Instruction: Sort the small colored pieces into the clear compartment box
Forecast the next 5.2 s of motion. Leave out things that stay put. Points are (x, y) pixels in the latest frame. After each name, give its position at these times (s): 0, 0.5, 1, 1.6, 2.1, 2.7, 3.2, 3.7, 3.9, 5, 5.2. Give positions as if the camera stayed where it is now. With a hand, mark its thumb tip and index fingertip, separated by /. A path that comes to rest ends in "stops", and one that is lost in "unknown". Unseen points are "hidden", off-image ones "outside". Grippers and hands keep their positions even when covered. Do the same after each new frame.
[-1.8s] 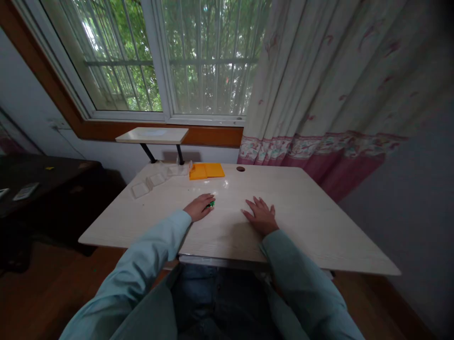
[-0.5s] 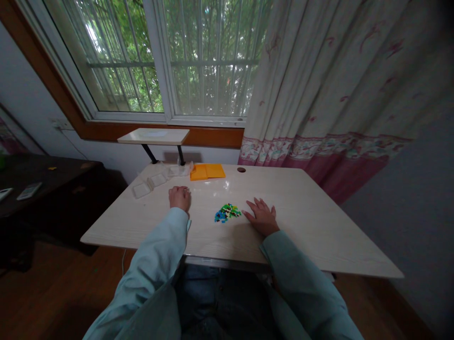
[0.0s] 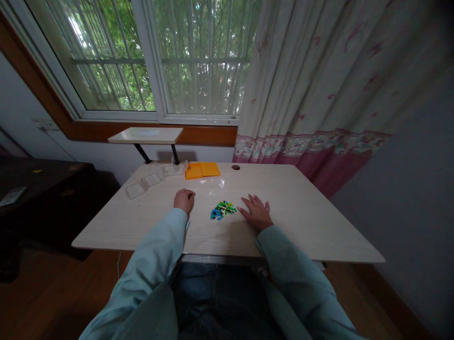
left hand: (192, 197)/(195, 195) (202, 196)/(207, 193) (197, 200)/(200, 198) (214, 208)/(212, 204) (209, 206)/(213, 204) (214, 206)/(216, 203) (218, 206)/(214, 220) (218, 205)/(216, 220) (219, 206)/(218, 218) (214, 198)/(212, 215) (214, 198)/(209, 215)

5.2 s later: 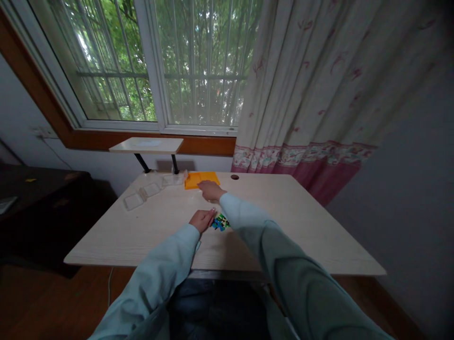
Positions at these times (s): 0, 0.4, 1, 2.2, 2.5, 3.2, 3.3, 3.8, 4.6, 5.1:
orange hinged plastic box: (201, 179) (203, 182) hidden (256, 188) (257, 188) (257, 188) (257, 188) (253, 189) (246, 191) (248, 190)
clear hinged plastic box: (152, 189) (152, 189) (152, 189) (152, 189) (150, 190) (205, 199) (203, 198) (209, 194) (226, 191) (225, 191)
left hand: (215, 209)/(210, 226) (215, 209)/(210, 226) (215, 209)/(210, 225) (181, 195)/(174, 184) (165, 196)/(155, 187) (203, 207)/(207, 197) (199, 207)/(202, 197) (200, 205)/(203, 203) (218, 202)/(223, 196) (200, 196)/(204, 192)

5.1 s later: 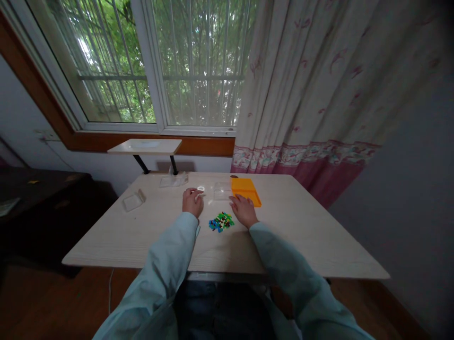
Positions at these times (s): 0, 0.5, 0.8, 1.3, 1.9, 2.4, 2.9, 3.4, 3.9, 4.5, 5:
orange hinged plastic box: (245, 191) (261, 194) (259, 191) stops
clear hinged plastic box: (222, 192) (235, 192) stops
clear hinged plastic box: (133, 200) (131, 200) (137, 200) (196, 191) (212, 194) (216, 194) (217, 195) (221, 194) stops
clear hinged plastic box: (167, 180) (167, 180) (167, 180) (167, 180) (167, 180) (167, 180) (167, 180) (167, 180) (166, 181) (190, 192) (200, 192)
left hand: (198, 197)/(202, 193) (143, 206)/(132, 198) (146, 208)/(141, 206) (199, 200)/(200, 196) (199, 203)/(201, 198) (207, 202)/(207, 200) (207, 203)/(208, 201) (170, 193)/(164, 185) (169, 193)/(164, 188) (198, 202)/(197, 203) (207, 200)/(207, 200)
right hand: (231, 204)/(229, 197) (247, 201)/(246, 196) (248, 202)/(246, 196) (246, 204)/(241, 200) (244, 205)/(240, 201) (245, 205)/(240, 202) (244, 206)/(242, 204) (247, 208)/(241, 202) stops

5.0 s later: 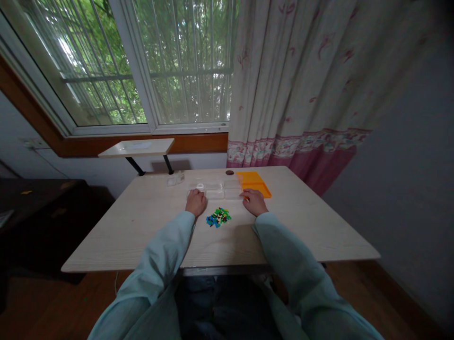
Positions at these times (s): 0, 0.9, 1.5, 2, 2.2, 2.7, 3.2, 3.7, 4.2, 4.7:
small clear hinged plastic box: (176, 178) (175, 179) (176, 185) (182, 190) (182, 189) (182, 189) (182, 189) (184, 192) stops
left hand: (204, 197)/(204, 197) (174, 191)/(169, 182) (178, 195)/(177, 192) (185, 201)/(185, 197) (185, 201)/(185, 197) (184, 200)/(185, 196) (185, 200)/(186, 197) (188, 195)/(185, 189) (219, 225)/(219, 210) (220, 215)/(217, 210)
right hand: (246, 200)/(240, 196) (248, 199)/(243, 192) (249, 199)/(243, 192) (249, 199)/(243, 194) (249, 199)/(244, 191) (249, 198)/(246, 188) (250, 198)/(243, 193) (237, 201)/(232, 196) (220, 216)/(217, 211) (220, 210)/(219, 209)

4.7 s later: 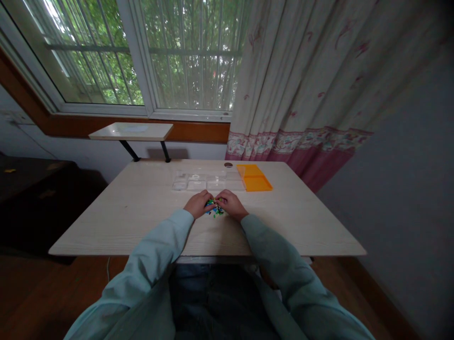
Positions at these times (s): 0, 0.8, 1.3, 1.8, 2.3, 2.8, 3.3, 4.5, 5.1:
left hand: (216, 206)/(213, 201) (212, 198)/(212, 199) (210, 197)/(214, 194) (212, 200)/(215, 199) (217, 211)/(217, 201) (213, 203)/(213, 201) (209, 197)/(213, 197) stops

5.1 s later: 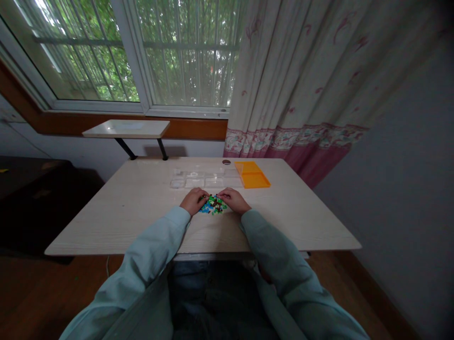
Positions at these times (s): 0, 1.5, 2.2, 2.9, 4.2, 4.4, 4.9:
left hand: (208, 198)/(210, 197) (208, 201)/(209, 199) (208, 200)/(210, 197) (209, 200)/(209, 198) (193, 181)/(192, 183) stops

